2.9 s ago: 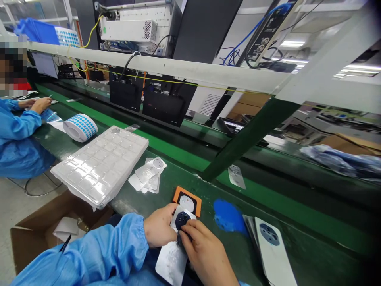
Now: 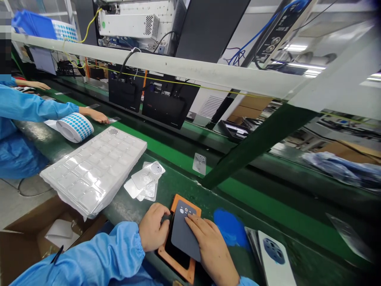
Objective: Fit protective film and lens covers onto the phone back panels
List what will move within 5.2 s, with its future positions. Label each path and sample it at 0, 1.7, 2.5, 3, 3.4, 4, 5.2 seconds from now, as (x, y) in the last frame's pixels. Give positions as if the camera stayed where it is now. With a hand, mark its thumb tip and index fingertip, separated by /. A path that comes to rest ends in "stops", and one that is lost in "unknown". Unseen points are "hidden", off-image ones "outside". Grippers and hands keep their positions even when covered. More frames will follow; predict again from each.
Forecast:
white marbled phone back panel: (185, 230) (181, 218) hidden hidden hidden hidden hidden
white marbled phone back panel: (276, 262) (276, 262) (276, 262) (276, 262) (276, 262) (276, 262) (287, 284)
round lens cover: (113, 132) (113, 132) hidden hidden (151, 162) (185, 212) (186, 215)
round blue protective film: (274, 250) (274, 250) (274, 250) (274, 250) (274, 250) (274, 250) (286, 259)
right hand: (197, 231)/(185, 217) (178, 246)/(175, 223) unknown

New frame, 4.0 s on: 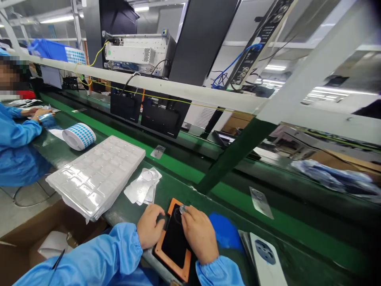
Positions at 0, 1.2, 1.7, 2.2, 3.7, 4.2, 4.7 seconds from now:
white marbled phone back panel: (268, 262) (278, 282) (202, 257) (172, 246) (175, 248) (212, 246) (201, 232)
round blue protective film: (265, 251) (273, 256) (205, 228) (180, 223) (230, 211) hidden hidden
left hand: (161, 219)/(166, 214) (177, 226)/(182, 224) (195, 242)/(196, 229) (171, 239)/(179, 227) (171, 240)/(177, 225) (200, 255)/(208, 244) (178, 242)/(185, 235)
right hand: (185, 214)/(183, 212) (281, 266)/(286, 282) (216, 239)/(212, 235) (180, 235)/(178, 232) (235, 221)/(234, 226) unknown

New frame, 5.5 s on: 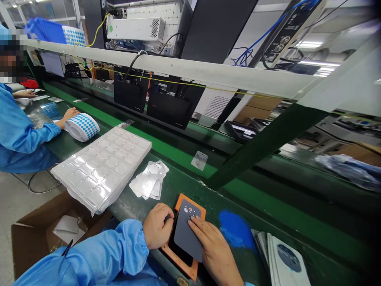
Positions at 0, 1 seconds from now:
white marbled phone back panel: (187, 230) (186, 244)
left hand: (168, 219)/(173, 218) (181, 225)/(184, 222)
right hand: (203, 236)/(187, 221) (180, 185)/(179, 180)

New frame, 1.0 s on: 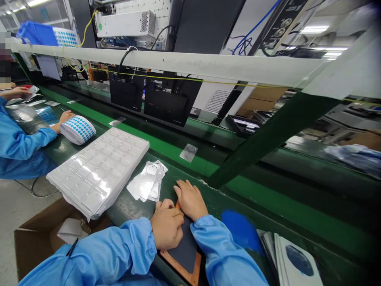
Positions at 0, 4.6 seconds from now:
white marbled phone back panel: (186, 249) (169, 173)
left hand: (180, 228)/(184, 225) (159, 189)/(153, 167)

